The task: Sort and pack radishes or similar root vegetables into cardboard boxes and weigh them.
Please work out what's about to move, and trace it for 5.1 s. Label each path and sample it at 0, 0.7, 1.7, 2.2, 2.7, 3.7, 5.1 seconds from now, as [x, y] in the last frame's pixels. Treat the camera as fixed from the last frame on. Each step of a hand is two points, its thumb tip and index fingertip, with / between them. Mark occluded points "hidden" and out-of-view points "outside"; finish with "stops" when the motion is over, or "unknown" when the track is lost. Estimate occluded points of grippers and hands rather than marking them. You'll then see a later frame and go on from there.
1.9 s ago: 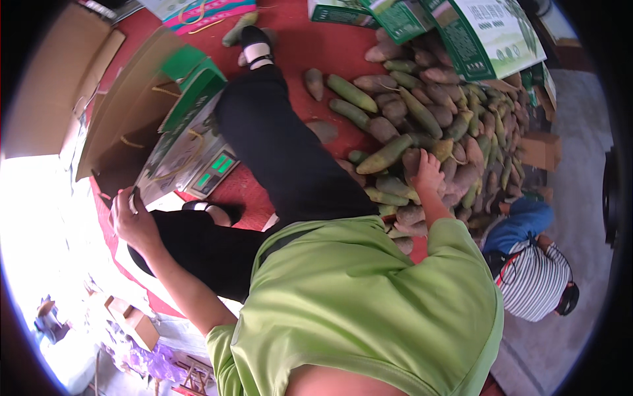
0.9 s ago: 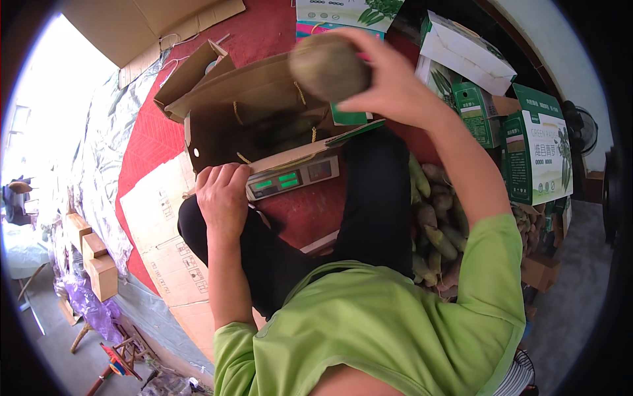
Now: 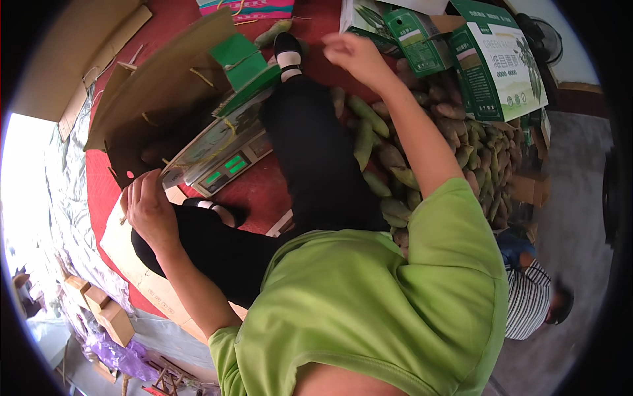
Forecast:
green and white cardboard gift box: [183, 114] [177, 111] [168, 113] [168, 134] [179, 112] [184, 102] [175, 122]
long green radish: [363, 146] [362, 143] [337, 47] [149, 115] [190, 119] stops
brownish green radish: [392, 158] [392, 158] hidden hidden hidden [390, 164] [191, 125]
left hand: [157, 175]/[156, 171] [164, 180]/[160, 177] [169, 179]/[162, 174] [170, 177]/[165, 173] [162, 176]/[159, 170] [165, 172]/[160, 168] [169, 174]/[162, 165]
right hand: [328, 54]/[325, 41] [354, 161]/[364, 153] [343, 77]/[350, 39] [176, 110]/[150, 81] [283, 47]/[275, 31] [408, 181]/[407, 168] [196, 102]/[185, 71]

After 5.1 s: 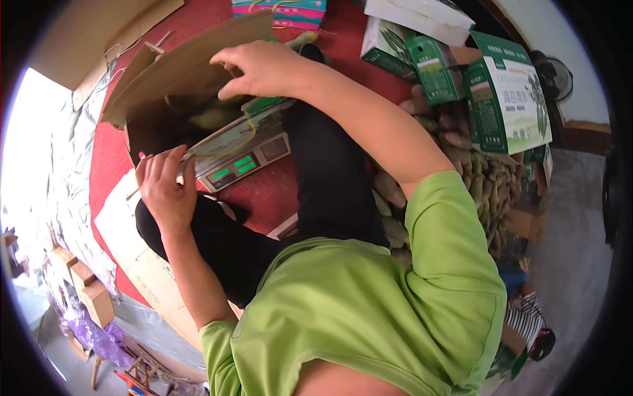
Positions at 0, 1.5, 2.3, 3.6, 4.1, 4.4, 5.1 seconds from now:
green and white cardboard gift box: [203, 109] [216, 94] [201, 95] [197, 106] [219, 102] stops
short brown radish: hidden [383, 185] [386, 131] [249, 97] stops
left hand: [187, 158]/[182, 148] [189, 162]/[183, 159] [206, 166]/[189, 161] [196, 161]/[184, 151] [163, 157]/[159, 147] [155, 157]/[153, 146] [154, 156]/[149, 145]
right hand: [227, 94]/[220, 63] [380, 201]/[396, 178] [382, 147]/[393, 124] [221, 78]/[211, 67] [372, 143]/[371, 136] [358, 215]/[362, 216] [436, 217]/[452, 211]

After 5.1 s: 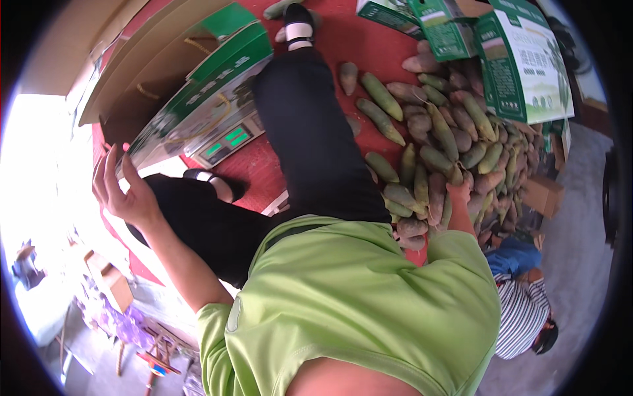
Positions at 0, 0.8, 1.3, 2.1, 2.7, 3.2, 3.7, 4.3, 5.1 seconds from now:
green and white cardboard gift box: [173, 94] [167, 88] [155, 90] [159, 98] [167, 97] [167, 90] [168, 85] [133, 117] [160, 277]
long green radish: [440, 163] [462, 129] outside hidden hidden [171, 105] [171, 105] hidden hidden
left hand: [123, 154]/[116, 146] [148, 159]/[142, 160] [154, 165]/[145, 164] [132, 160]/[119, 150] [114, 169]/[102, 160] [99, 158]/[115, 150] [111, 149]/[129, 144] [110, 176]/[118, 167] [158, 294]/[165, 284]
right hand: [447, 183]/[465, 177] [454, 150]/[472, 136] outside outside [262, 7]/[260, 5] [260, 26]/[253, 28] [260, 26]/[254, 22] [203, 23]/[201, 21] [189, 199]/[195, 202]

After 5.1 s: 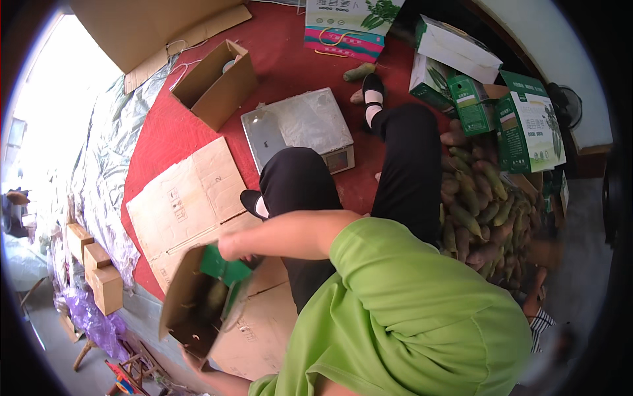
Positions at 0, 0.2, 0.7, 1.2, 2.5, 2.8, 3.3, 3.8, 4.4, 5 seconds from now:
green and white cardboard gift box: [206, 297] [233, 346] [245, 330] [245, 330] [245, 330] [245, 330] [245, 330] [245, 330] [245, 330] hidden
green and white cardboard gift box: [530, 127] [530, 127] [530, 127] [530, 127] [526, 123] [540, 118] [464, 49] [283, 69] [277, 118] [278, 126]
left hand: [175, 329]/[185, 321] [209, 378]/[217, 367] [145, 352]/[145, 346] [160, 192]/[166, 180] [276, 141]/[277, 134] [277, 138]/[275, 131] [270, 134]/[269, 126] [233, 150]/[186, 131] [273, 163]/[272, 160] [273, 166]/[273, 164]
right hand: [229, 238]/[235, 242] [232, 287]/[239, 288] [177, 232]/[166, 231] [399, 58]/[396, 52] [509, 92]/[522, 84] [563, 99]/[569, 93] [523, 36]/[519, 23] [324, 27]/[307, 13] [331, 74]/[322, 70] [337, 112]/[336, 91]

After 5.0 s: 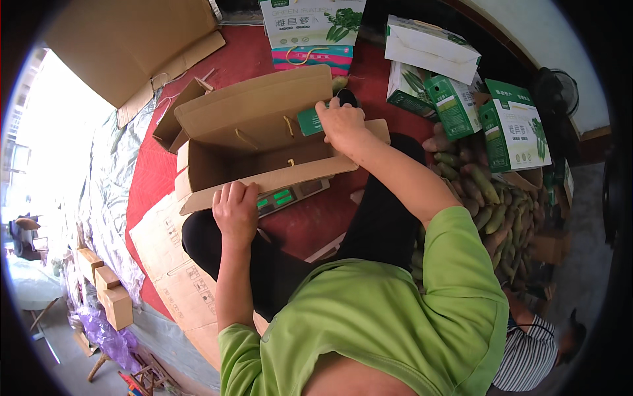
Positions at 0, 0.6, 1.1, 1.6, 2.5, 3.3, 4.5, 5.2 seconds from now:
green and white cardboard gift box: [265, 148] [255, 144] [252, 142] [257, 139] [257, 136] [260, 146] [261, 135] [261, 128]
dull green radish: hidden hidden hidden hidden [396, 230] [424, 138] [391, 134] [391, 134]
left hand: [253, 191]/[252, 190] [249, 184]/[248, 182] [245, 176]/[246, 175] [246, 176]/[248, 173] [229, 190]/[235, 176] [239, 188]/[243, 176] [234, 188]/[240, 173] [230, 190]/[235, 174]
right hand: [328, 133]/[327, 110] [326, 81]/[328, 80] [309, 100]/[317, 82] [344, 98]/[343, 85] [394, 241]/[404, 230] [428, 146]/[443, 123] [404, 171]/[407, 165] [450, 216]/[465, 213]

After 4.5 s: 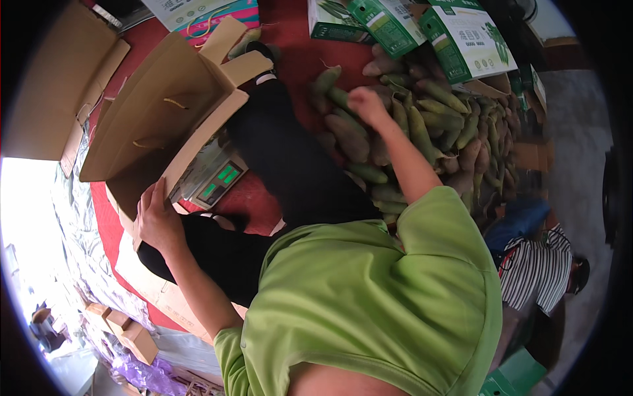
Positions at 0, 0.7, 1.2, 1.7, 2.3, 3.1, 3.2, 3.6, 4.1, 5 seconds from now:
green and white cardboard gift box: [168, 129] [169, 120] [167, 130] [167, 132] [166, 122] [165, 118] [167, 115] [167, 117] [163, 122] [156, 127]
tapered yellow-green radish: hidden [416, 125] [409, 126] [260, 45] [201, 115] [201, 115] [201, 115] [201, 115] [201, 115] hidden
right hand: [347, 105]/[349, 98] [415, 139]/[432, 133] [405, 137]/[408, 141] [274, 74]/[274, 40] [229, 66]/[227, 52] [389, 149]/[404, 147] [388, 148]/[404, 146] [388, 151]/[401, 150] [400, 135]/[397, 138] [149, 129]/[147, 112]

